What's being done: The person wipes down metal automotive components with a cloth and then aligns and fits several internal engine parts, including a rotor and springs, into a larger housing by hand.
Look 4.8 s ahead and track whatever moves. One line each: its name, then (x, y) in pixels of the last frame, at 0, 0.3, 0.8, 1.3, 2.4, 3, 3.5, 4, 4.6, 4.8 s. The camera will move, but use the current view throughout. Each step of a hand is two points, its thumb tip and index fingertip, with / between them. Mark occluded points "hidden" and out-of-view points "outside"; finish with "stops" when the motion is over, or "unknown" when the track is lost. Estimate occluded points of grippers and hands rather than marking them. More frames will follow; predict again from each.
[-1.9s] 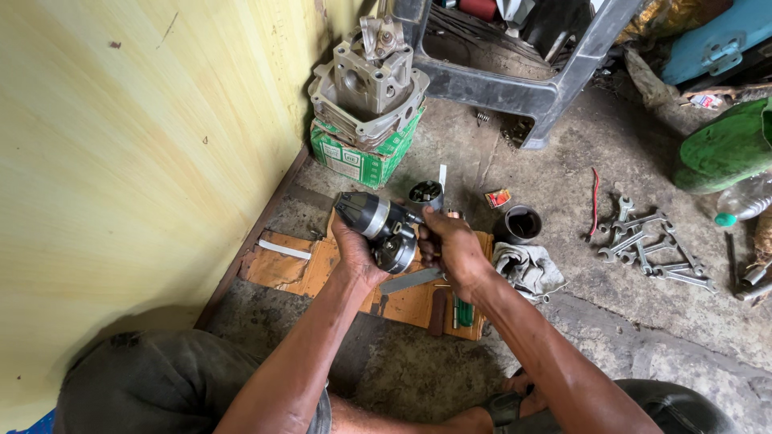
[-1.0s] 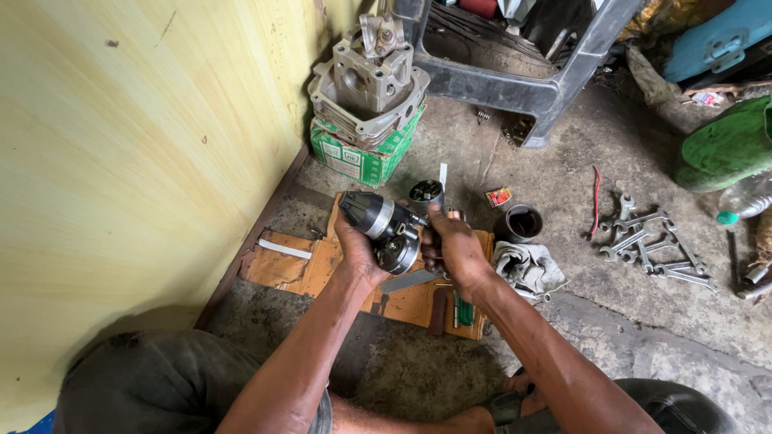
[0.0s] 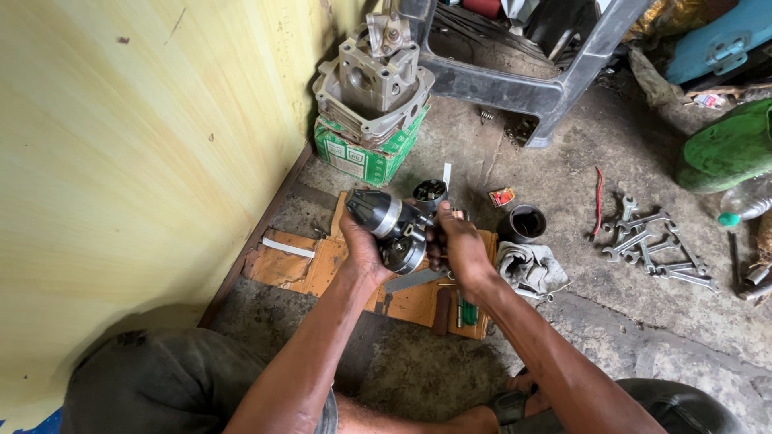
black starter motor housing with silver band: (387, 229) (379, 224) (286, 203) (310, 215) (371, 228) stops
small metal bolt: (321, 233) (321, 233) hidden hidden (409, 217) stops
left hand: (359, 195)/(402, 198) (346, 192)/(393, 196) (253, 185)/(312, 175) (300, 191)/(338, 189) (343, 207)/(399, 207) (357, 203)/(405, 212) (354, 206)/(402, 212) (358, 205)/(404, 209) (346, 203)/(398, 208) (350, 203)/(396, 206)
right hand: (444, 206)/(437, 242) (436, 198)/(431, 237) (315, 224)/(314, 216) (357, 224)/(352, 219) (419, 227)/(415, 217) (422, 218)/(421, 234) (422, 222)/(425, 226) (422, 223)/(423, 233) (424, 233)/(423, 218) (427, 231)/(423, 225)

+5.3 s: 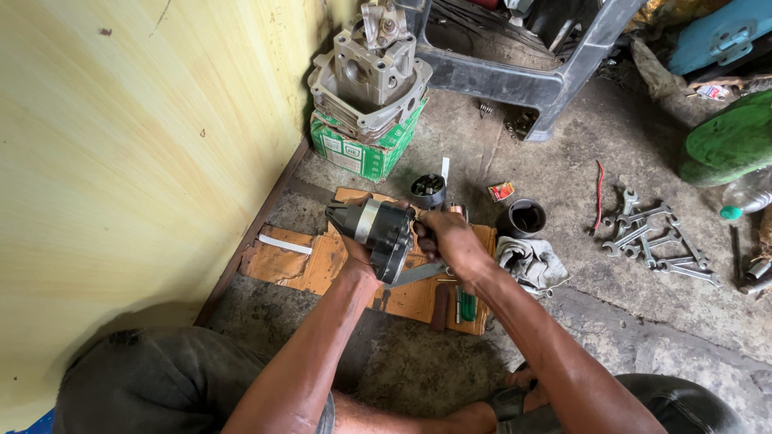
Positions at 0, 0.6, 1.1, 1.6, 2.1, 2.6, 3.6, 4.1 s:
black starter motor housing with silver band: (375, 234) (376, 233) (380, 230) (368, 227) (367, 241) (374, 251) (379, 240) (378, 237)
slim silver socket driver: (457, 307) (457, 307) (457, 307) (457, 307) (452, 327) (438, 250) (405, 225) (406, 226)
left hand: (359, 196)/(404, 203) (356, 194)/(404, 203) (357, 196)/(398, 206) (318, 209)/(377, 198) (353, 205)/(367, 212) (369, 223)/(370, 232) (406, 254)/(399, 215) (399, 231)/(399, 227)
right hand: (427, 218)/(425, 241) (429, 210)/(423, 237) (426, 222)/(416, 213) (465, 302)/(447, 285) (457, 308)/(445, 281) (448, 258)/(445, 252) (419, 231)/(420, 219) (416, 229)/(416, 229)

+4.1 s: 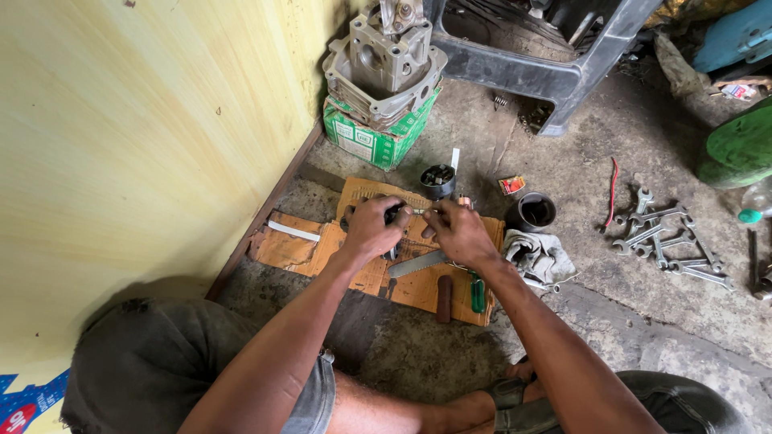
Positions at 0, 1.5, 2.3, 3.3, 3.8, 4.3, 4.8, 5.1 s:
black starter motor housing with silver band: (388, 222) (392, 222) (394, 225) (402, 228) (400, 227) (403, 232) (392, 228) (393, 230)
slim silver socket driver: (416, 211) (414, 213) (412, 220) (420, 226) (417, 224) (420, 231) (417, 244) (420, 235)
left hand: (409, 217)/(409, 212) (416, 224)/(407, 213) (413, 229)/(415, 222) (412, 252)/(419, 221) (407, 251)/(415, 215) (418, 248)/(413, 221) (396, 248)/(397, 217) (404, 239)/(401, 212)
right hand: (427, 214)/(427, 215) (433, 209)/(437, 231) (430, 220)/(432, 231) (450, 241)/(437, 226) (443, 246)/(432, 232) (440, 239)/(436, 247) (429, 245)/(425, 244) (443, 232)/(428, 232)

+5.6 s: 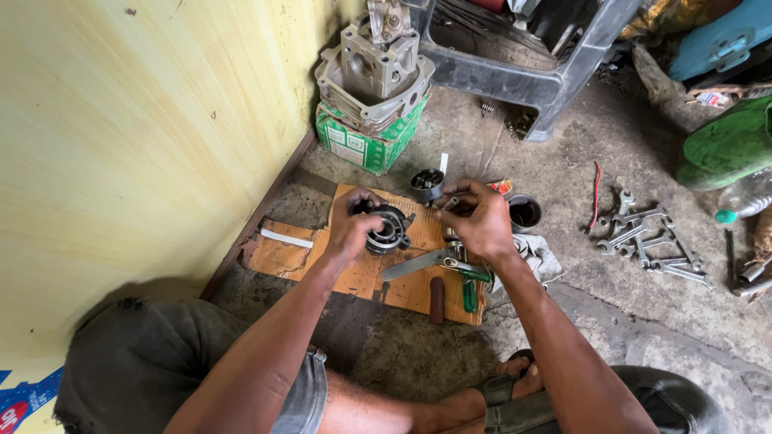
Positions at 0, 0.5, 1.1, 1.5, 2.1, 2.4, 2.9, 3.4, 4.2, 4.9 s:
black starter motor housing with silver band: (385, 228) (386, 228) (389, 232) (390, 232) (390, 232) (394, 230) (405, 231) (398, 241) stops
slim silver socket driver: (450, 205) (425, 204) (418, 213) (418, 221) (417, 221) (418, 218) (419, 217) (427, 211) hidden hidden
left hand: (381, 226)/(381, 207) (381, 229)/(381, 211) (410, 240)/(402, 227) (411, 246)/(404, 224) (409, 244)/(404, 222) (410, 243)/(402, 209) (424, 236)/(421, 223) (424, 238)/(421, 229) (417, 237)/(410, 224) (425, 243)/(421, 230)
right hand: (441, 213)/(445, 191) (427, 208)/(419, 191) (420, 212)/(420, 196) (422, 209)/(428, 203) (415, 205)/(421, 204) (420, 205)/(423, 198) (424, 214)/(430, 209) (431, 215)/(447, 217) (425, 215)/(451, 229) (417, 218)/(441, 231)

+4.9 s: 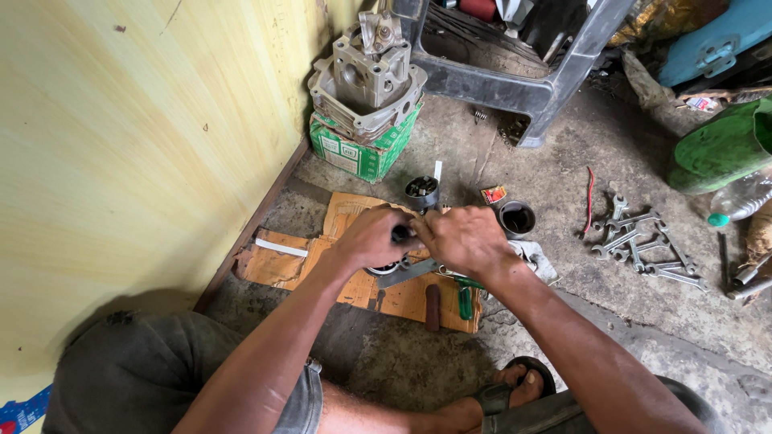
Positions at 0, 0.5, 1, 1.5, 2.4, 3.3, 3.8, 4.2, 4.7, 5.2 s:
right hand: (411, 225)/(435, 238) (416, 225)/(446, 241) (412, 226)/(437, 232) (415, 230)/(442, 232) (435, 228)/(439, 221) (425, 230)/(447, 235) (425, 228)/(447, 236) (427, 229)/(447, 236) (426, 226)/(435, 219) (439, 278)/(439, 259)

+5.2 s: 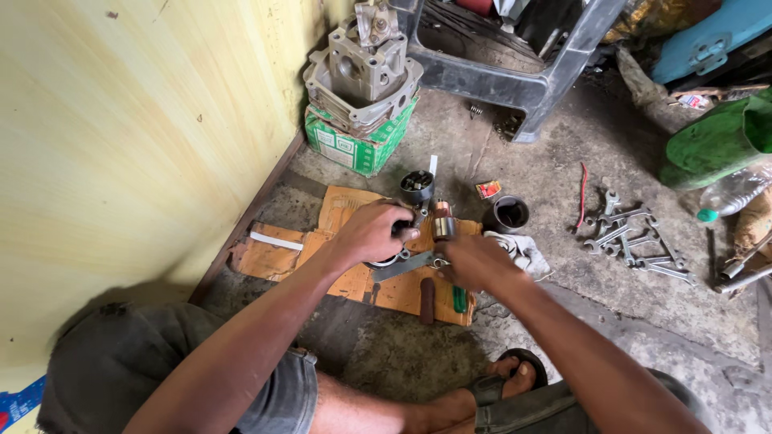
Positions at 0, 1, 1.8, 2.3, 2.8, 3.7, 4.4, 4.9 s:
long silver combination wrench: (464, 268) (488, 217) (494, 203) (465, 241) (496, 204) (464, 277) (483, 209) (493, 225)
left hand: (416, 235)/(409, 228) (413, 247)/(418, 234) (421, 238)/(418, 234) (415, 245)/(418, 240) (418, 246)/(418, 239) (401, 244)/(406, 233) (418, 254)/(412, 251) (412, 255)/(413, 251)
right hand: (440, 273)/(441, 254) (439, 225)/(438, 221) (442, 213)/(439, 211) (436, 218)/(431, 207) (444, 221)/(436, 216) (433, 216)/(428, 223) (454, 244)/(437, 235) (442, 241)/(450, 246)

